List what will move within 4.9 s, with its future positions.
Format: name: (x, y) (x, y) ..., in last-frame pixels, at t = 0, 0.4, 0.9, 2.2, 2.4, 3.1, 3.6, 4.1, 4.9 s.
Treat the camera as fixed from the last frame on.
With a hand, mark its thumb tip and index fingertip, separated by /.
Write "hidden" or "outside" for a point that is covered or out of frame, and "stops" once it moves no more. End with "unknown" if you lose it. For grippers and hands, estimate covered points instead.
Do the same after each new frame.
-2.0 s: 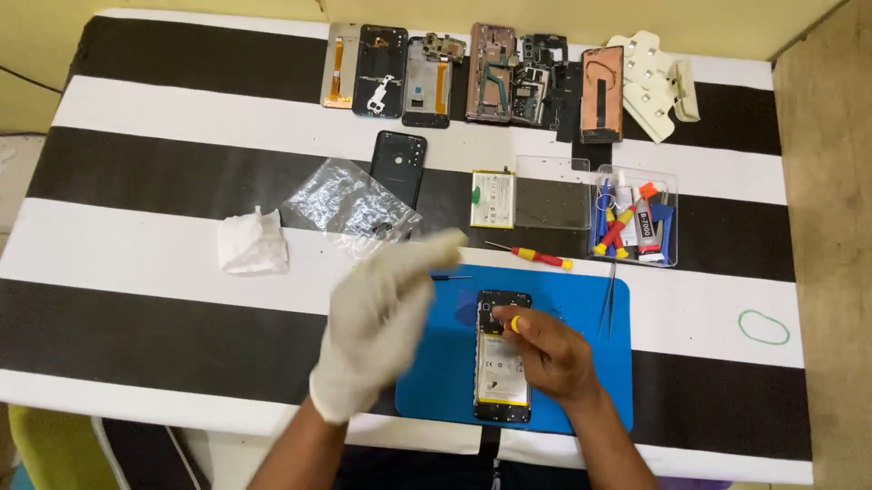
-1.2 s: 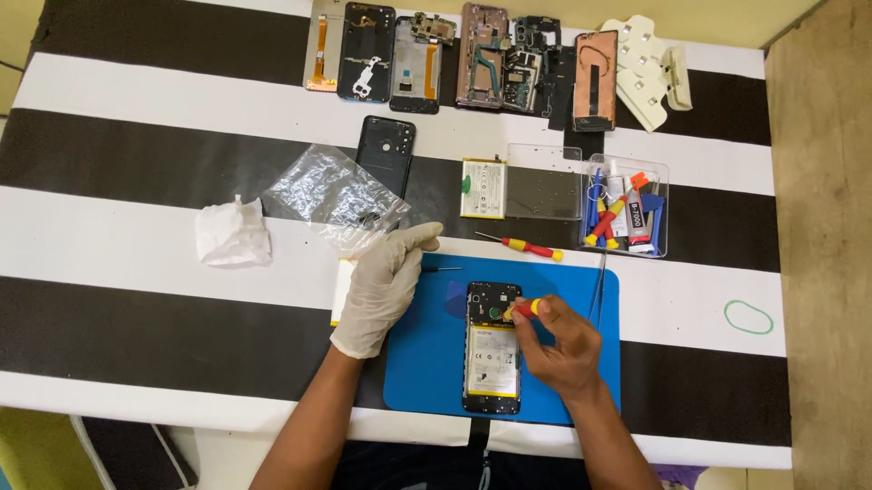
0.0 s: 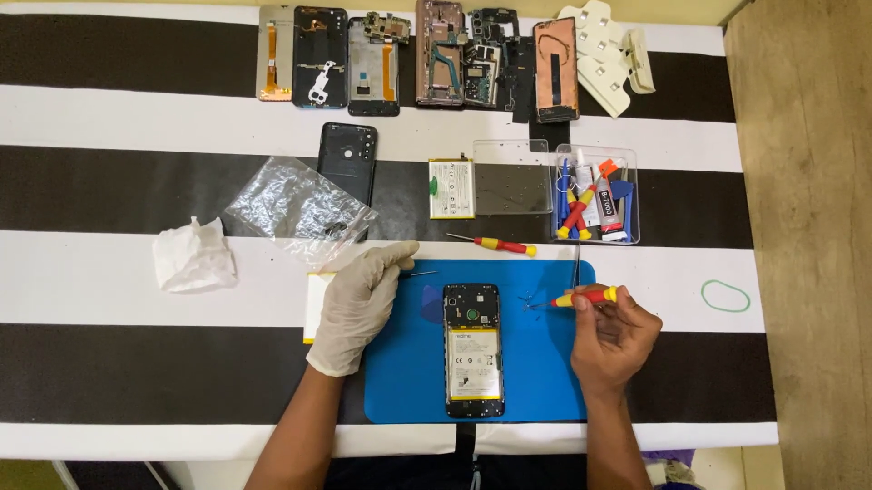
red and yellow screwdriver: (575, 299) (589, 304) (597, 306) (568, 303) (509, 303) (495, 296) (494, 295) (516, 301) (533, 298)
left hand: (395, 268)/(415, 248) (396, 269)/(414, 249) (397, 270)/(415, 251) (398, 269)/(415, 252) (397, 268)/(413, 249) (400, 276)/(413, 258) (403, 293)/(429, 275) (404, 293)/(429, 277) (418, 299)/(444, 283)
right hand: (581, 302)/(617, 292) (598, 305)/(633, 295) (604, 305)/(637, 296) (580, 301)/(621, 288) (524, 305)/(558, 287) (507, 299)/(537, 280) (506, 299)/(535, 280) (529, 302)/(562, 287) (547, 295)/(582, 286)

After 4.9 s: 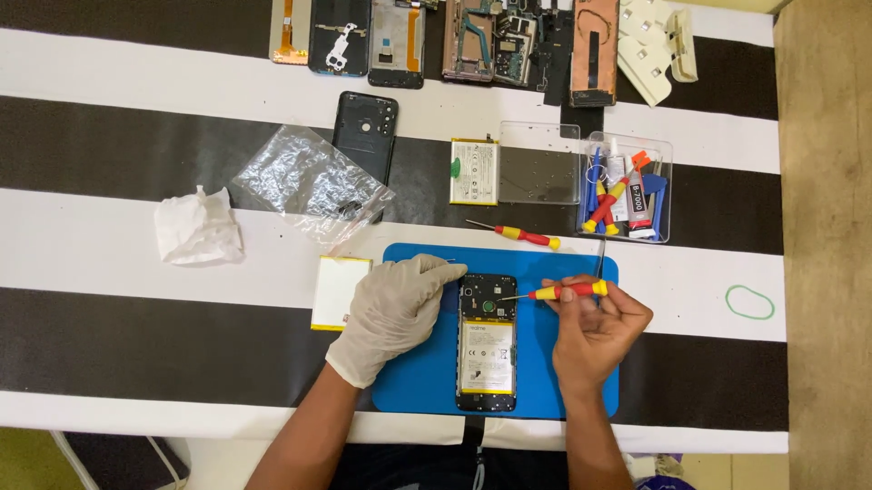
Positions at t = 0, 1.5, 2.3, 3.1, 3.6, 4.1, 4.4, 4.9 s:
red and yellow screwdriver: (555, 293) (516, 273) stops
left hand: (435, 287)/(463, 271) (421, 278)/(452, 266) (424, 278)/(452, 265) (425, 278)/(453, 264) (423, 278)/(455, 269) (423, 301)/(454, 291) (428, 311)/(459, 297) (427, 311)/(460, 293)
right hand: (570, 291)/(608, 285) (534, 269)/(569, 256) (530, 269)/(563, 256) stops

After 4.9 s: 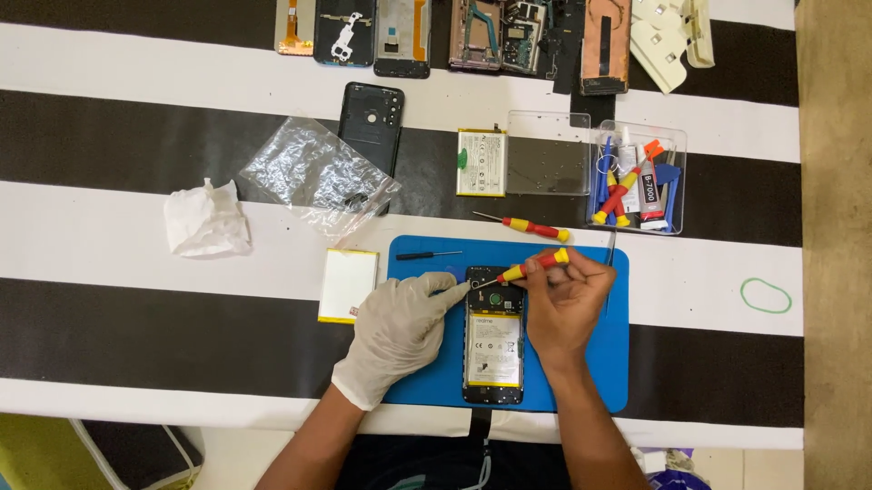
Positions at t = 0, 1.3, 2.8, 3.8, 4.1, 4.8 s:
red and yellow screwdriver: (522, 269) (520, 269) (516, 275) (514, 283) (510, 279) (481, 282)
left hand: (433, 304)/(467, 287) (438, 306)/(470, 293) (425, 294)/(460, 275) (422, 289)/(454, 275) (413, 272)/(446, 260) (412, 199)/(433, 199)
right hand: (536, 267)/(571, 252) (532, 267)/(568, 254) (524, 276)/(563, 265) (517, 279)/(556, 272) (511, 279)/(542, 268) (468, 288)/(481, 277)

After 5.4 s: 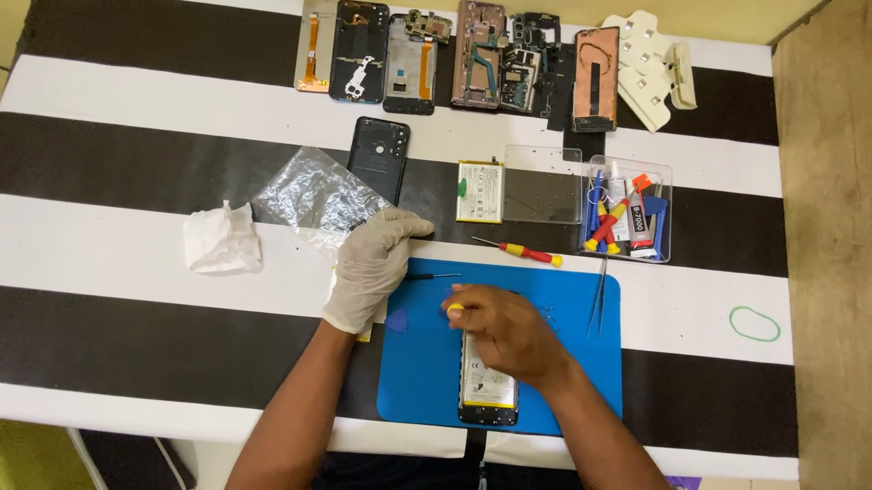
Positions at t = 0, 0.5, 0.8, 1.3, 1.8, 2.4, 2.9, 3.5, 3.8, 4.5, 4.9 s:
red and yellow screwdriver: (458, 312) (473, 308) (479, 302) (474, 305) (478, 305) (478, 294) (476, 287) (480, 295) (480, 300) (474, 309) (483, 293)
left hand: (420, 226)/(428, 223) (428, 227)/(428, 228) (426, 225)/(426, 228) (423, 219)/(428, 232) (424, 221)/(431, 225) (417, 221)/(415, 205) (422, 225)/(432, 225) (422, 221)/(432, 221) (415, 223)/(431, 223) (421, 224)/(433, 227) (414, 230)/(435, 235)
right hand: (449, 323)/(451, 318) (458, 323)/(470, 313) (471, 314)/(483, 306) (465, 323)/(469, 308) (481, 311)/(478, 304) (468, 306)/(485, 294) (461, 310)/(479, 288) (473, 305)/(482, 296) (470, 306)/(480, 298) (466, 322)/(472, 313) (476, 306)/(493, 296)

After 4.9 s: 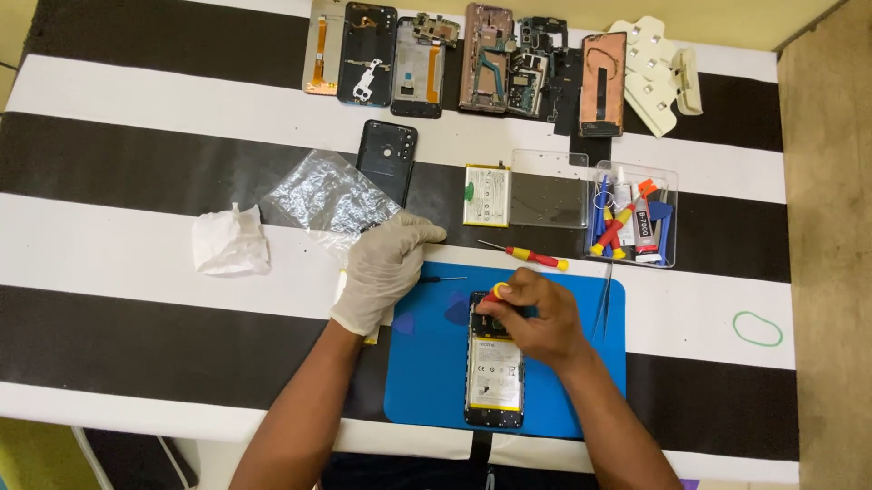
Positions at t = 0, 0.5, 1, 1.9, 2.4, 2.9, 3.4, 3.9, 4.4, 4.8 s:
red and yellow screwdriver: (492, 297) (489, 292) (501, 282) (487, 299) (488, 302) (479, 297) (462, 288) (423, 258) (421, 249) (421, 247)
metal tweezers: (604, 299) (604, 299) (604, 299) (604, 299) (604, 299) (604, 299) (610, 292) (572, 293) (477, 283) (477, 282)
left hand: (424, 233)/(444, 238) (477, 371)/(487, 331) (489, 376)/(485, 332) (475, 298)/(487, 270) (499, 319)/(513, 255) (505, 317)/(515, 249) (493, 316)/(496, 291) (455, 262)/(456, 254) (457, 247)/(454, 235) (456, 243)/(452, 231)
right hand: (485, 309)/(503, 300) (487, 308)/(493, 291) (495, 296)/(517, 272) (489, 303)/(485, 301) (475, 309)/(486, 299) (473, 301)/(474, 294) (600, 290)/(631, 299) (575, 312)/(572, 289) (481, 290)/(485, 282) (482, 292)/(478, 280)

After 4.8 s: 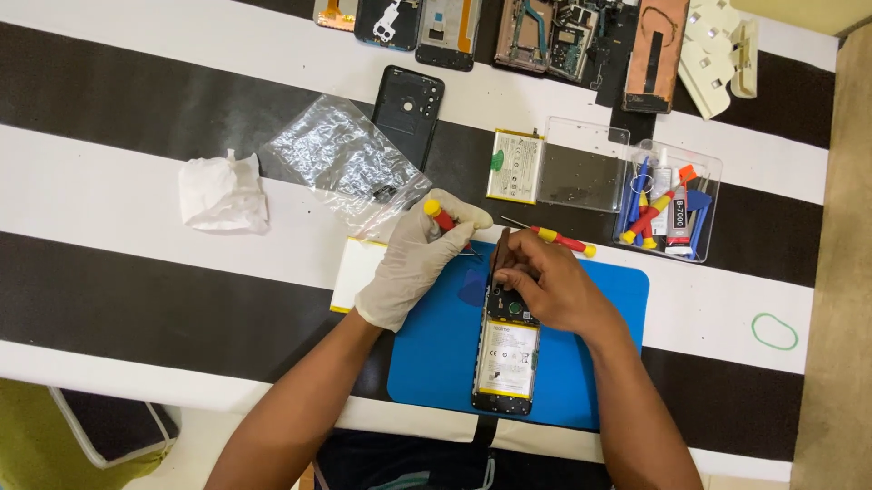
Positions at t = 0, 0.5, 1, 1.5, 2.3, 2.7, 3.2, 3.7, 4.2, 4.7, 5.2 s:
red and yellow screwdriver: (446, 222) (446, 222) (447, 223) (471, 236) (540, 257) (535, 261) (523, 267) (526, 268) (549, 277) (541, 286) (570, 281)
metal tweezers: (499, 263) (498, 265) (505, 266) (623, 274) (615, 261) (609, 253) stops
left hand: (487, 221)/(481, 206) (489, 221)/(480, 209) (491, 223)/(484, 208) (489, 253)/(491, 225) (486, 261)/(495, 254) (473, 247)/(477, 247) (490, 269)/(486, 270) stops
right hand: (503, 274)/(500, 260) (499, 277)/(496, 263) (502, 283)/(507, 270) (618, 286)/(629, 263) (552, 248)/(577, 208) (543, 258)/(562, 231) (528, 263)/(543, 240) (532, 268)/(543, 252) (558, 272)/(579, 252) (540, 288)/(554, 270) (574, 280)/(603, 264)

